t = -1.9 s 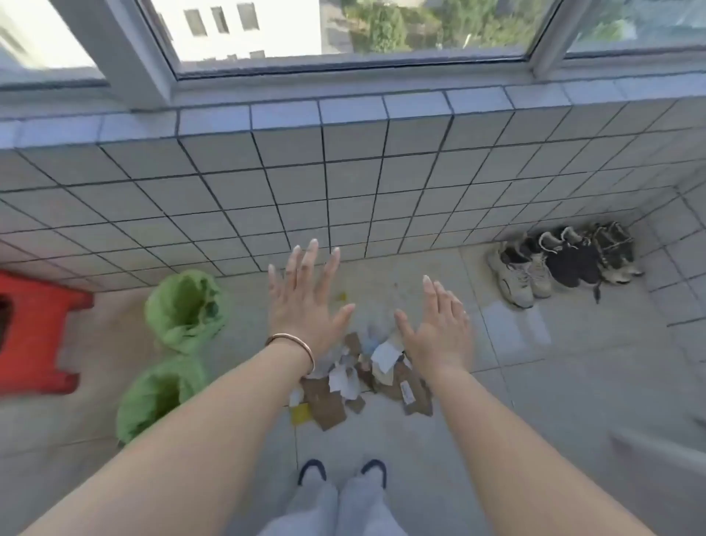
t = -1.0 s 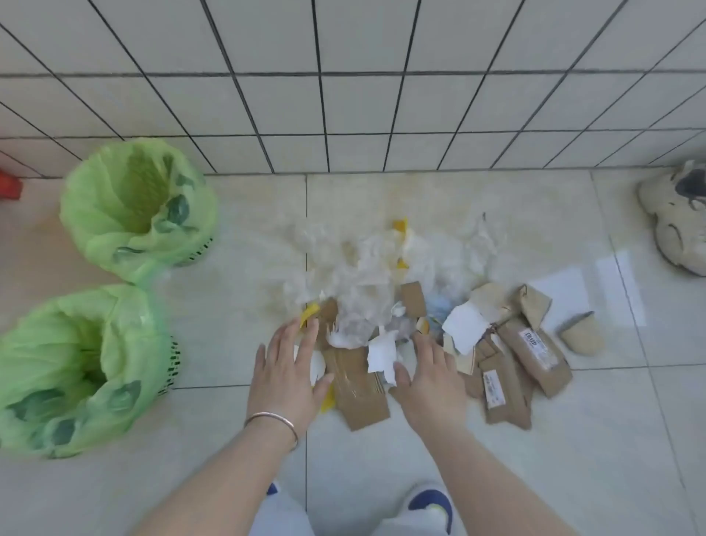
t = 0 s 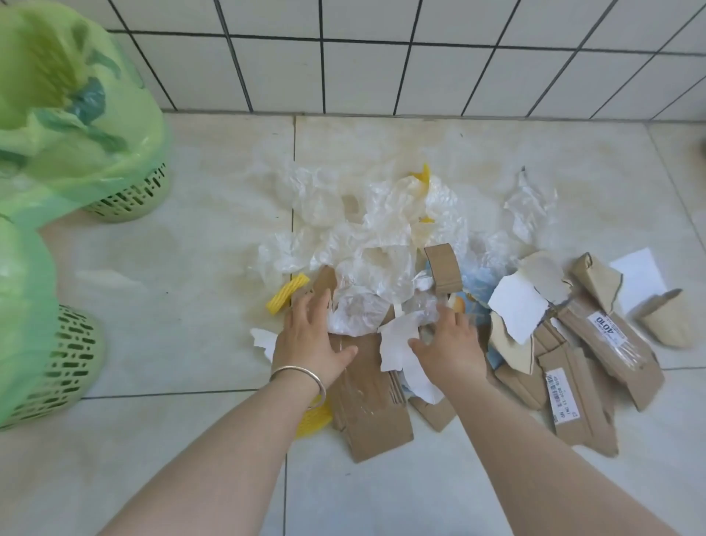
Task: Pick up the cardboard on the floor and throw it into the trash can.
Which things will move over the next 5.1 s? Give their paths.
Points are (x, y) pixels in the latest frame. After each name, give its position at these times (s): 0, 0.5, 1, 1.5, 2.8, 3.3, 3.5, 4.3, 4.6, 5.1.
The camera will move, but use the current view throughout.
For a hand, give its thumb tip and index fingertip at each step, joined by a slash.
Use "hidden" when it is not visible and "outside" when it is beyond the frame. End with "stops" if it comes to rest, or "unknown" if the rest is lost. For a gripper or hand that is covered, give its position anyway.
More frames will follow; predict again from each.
large taped cardboard piece: (370, 398) (369, 397) (376, 391) (367, 376) hidden hidden outside outside outside outside
torn white paper with blue corner: (403, 345) (400, 343) (405, 344) (421, 343) outside hidden outside outside outside outside
left hand: (356, 341)/(326, 284) (356, 365)/(312, 347) (375, 367)/(363, 363) (361, 338)/(358, 336) unknown
right hand: (413, 334)/(441, 300) (407, 351)/(444, 335) (403, 343)/(421, 348) (417, 344)/(429, 343) outside unknown

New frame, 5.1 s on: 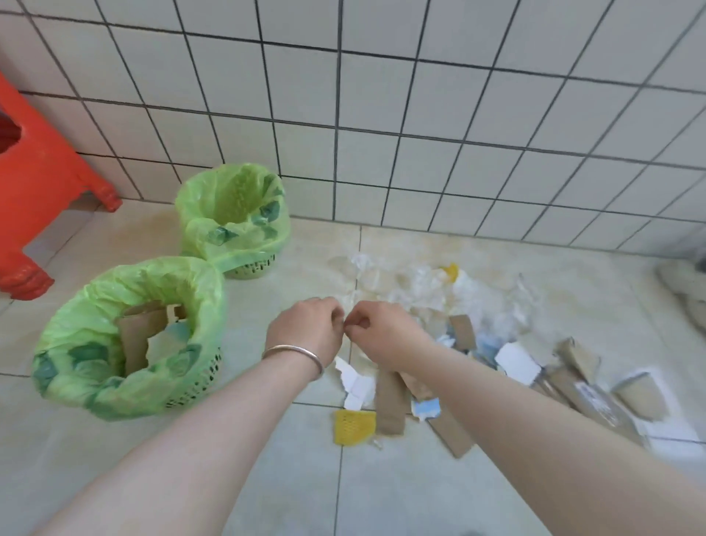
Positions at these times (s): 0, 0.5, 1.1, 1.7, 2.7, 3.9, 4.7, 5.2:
small white paper scrap: (355, 385) (355, 385) (359, 384) (368, 372) (376, 339) (365, 364) (380, 387) (373, 383)
bunch of brown cardboard strips: (392, 400) (392, 400) (393, 396) (401, 393) (404, 360) (395, 394) (406, 419) (401, 413)
left hand: (338, 310)/(342, 313) (365, 390)/(368, 384) (367, 391)/(344, 380) (374, 374)/(378, 396) (400, 350)/(401, 354) (387, 383)/(393, 387) (396, 407)/(392, 405) (390, 402)/(387, 402)
right hand: (349, 323)/(342, 324) (430, 394)/(435, 400) (392, 400)/(416, 397) (402, 392)/(404, 395) (423, 367)/(417, 373) (413, 390)/(425, 401) (428, 417)/(460, 404) (416, 414)/(418, 409)

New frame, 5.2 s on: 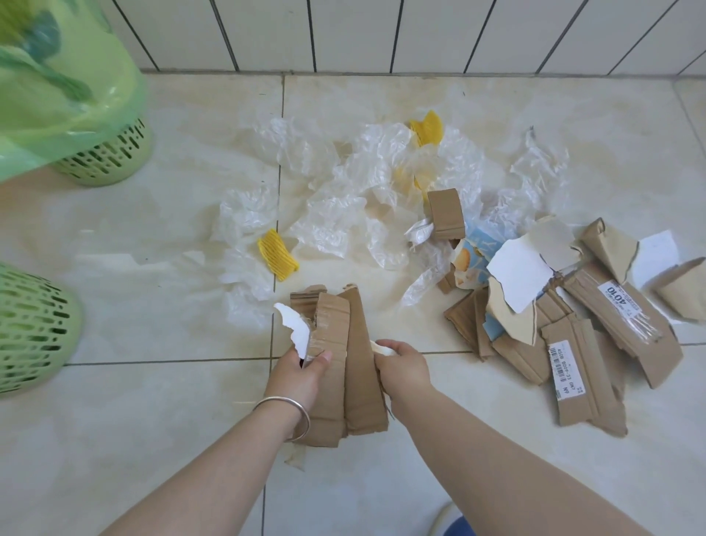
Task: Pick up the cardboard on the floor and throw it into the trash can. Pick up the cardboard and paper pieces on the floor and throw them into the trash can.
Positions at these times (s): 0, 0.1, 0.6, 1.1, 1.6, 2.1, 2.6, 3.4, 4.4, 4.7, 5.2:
small white paper scrap: (295, 328) (278, 321) outside hidden outside outside hidden hidden hidden hidden hidden
bunch of brown cardboard strips: (340, 365) (333, 353) (159, 274) outside outside outside outside stops
blue and orange paper with cardboard scrap: (384, 350) (382, 338) (275, 210) outside outside outside outside stops
stack of white and beige card pieces: (520, 273) (520, 273) (520, 273) (520, 273) (520, 273) (520, 273) (520, 273) (520, 273) (508, 275) (523, 276) (508, 294)
left hand: (327, 347)/(326, 343) (318, 336)/(317, 333) (100, 255)/(101, 268) outside outside outside outside outside (497, 280)/(471, 273) (503, 283)/(489, 274) (514, 290)/(498, 285)
right hand: (368, 355)/(373, 344) (362, 345)/(373, 333) (251, 176)/(277, 198) outside outside outside outside outside (529, 283)/(520, 297) (544, 288)/(545, 297) (536, 295)/(550, 286)

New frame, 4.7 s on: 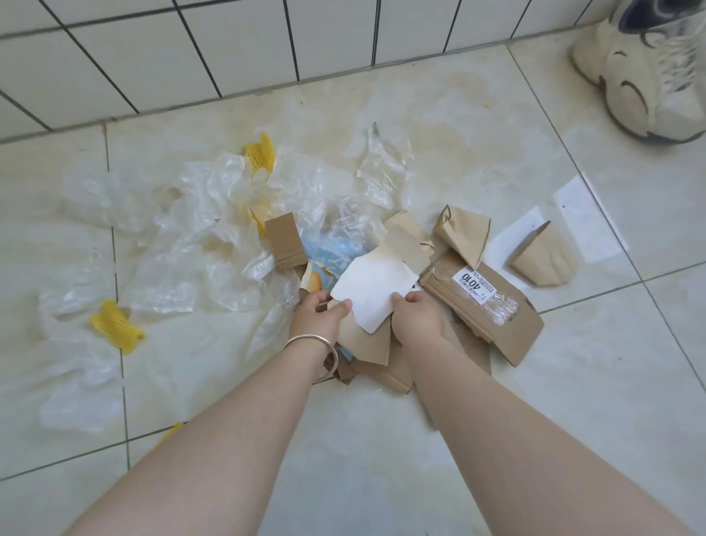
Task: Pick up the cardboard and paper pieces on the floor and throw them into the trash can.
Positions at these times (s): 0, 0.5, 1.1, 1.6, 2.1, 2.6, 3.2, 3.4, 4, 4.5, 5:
stack of white and beige card pieces: (373, 287) (349, 313) (343, 329) (333, 331) (312, 314) (23, 280) hidden hidden outside outside outside
cardboard piece with barcode label: hidden hidden (422, 373) (409, 358) (401, 331) (172, 274) hidden hidden outside outside outside
left hand: (351, 301)/(342, 292) (355, 309)/(343, 305) (346, 323)/(335, 324) (335, 330)/(329, 327) (311, 311)/(307, 303) outside unknown
right hand: (396, 294)/(394, 304) (372, 311)/(385, 297) (422, 354)/(453, 340) (404, 339)/(418, 334) (399, 309)/(416, 292) (140, 262)/(173, 252) unknown

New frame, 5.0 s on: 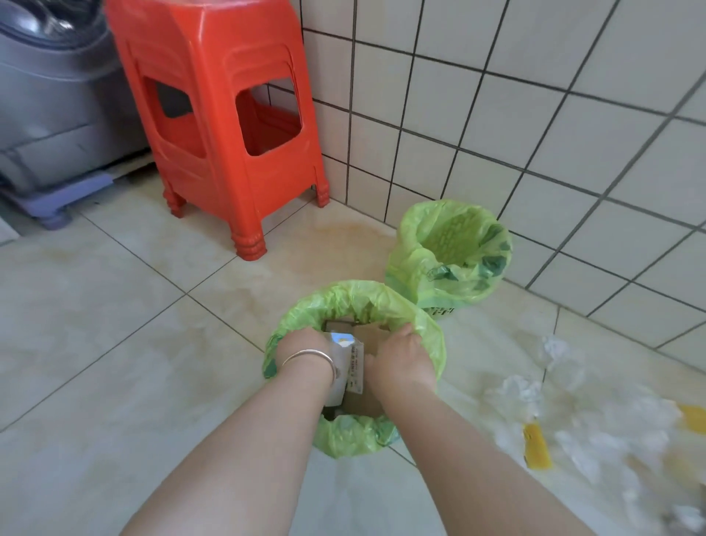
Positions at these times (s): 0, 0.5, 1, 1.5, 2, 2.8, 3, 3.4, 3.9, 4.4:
stack of white and beige card pieces: (340, 365) (324, 352) stops
left hand: (329, 366)/(308, 351) (602, 450)/(557, 444) unknown
right hand: (380, 349)/(413, 325) (664, 492)/(636, 476) unknown

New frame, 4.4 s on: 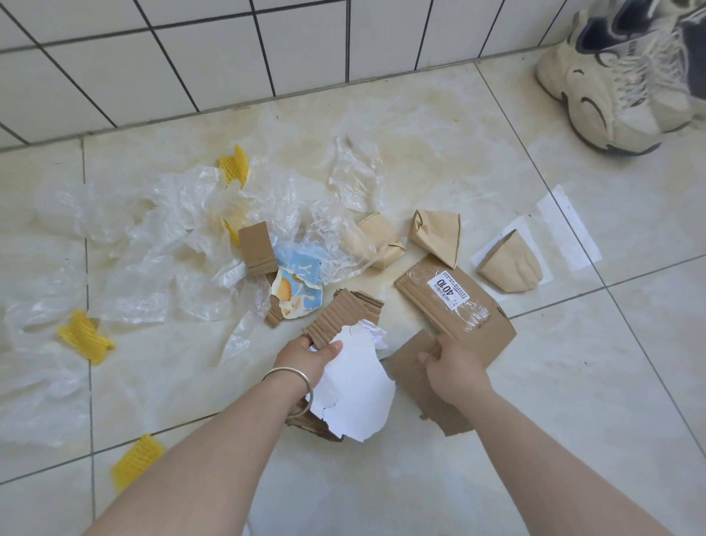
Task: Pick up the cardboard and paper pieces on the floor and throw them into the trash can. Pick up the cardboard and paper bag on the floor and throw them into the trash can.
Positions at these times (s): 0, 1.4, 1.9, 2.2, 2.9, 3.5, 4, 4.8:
white paper and corrugated cardboard bunch: (349, 374) hidden hidden hidden outside outside outside hidden
plain brown cardboard piece: (432, 381) hidden hidden hidden outside outside outside hidden

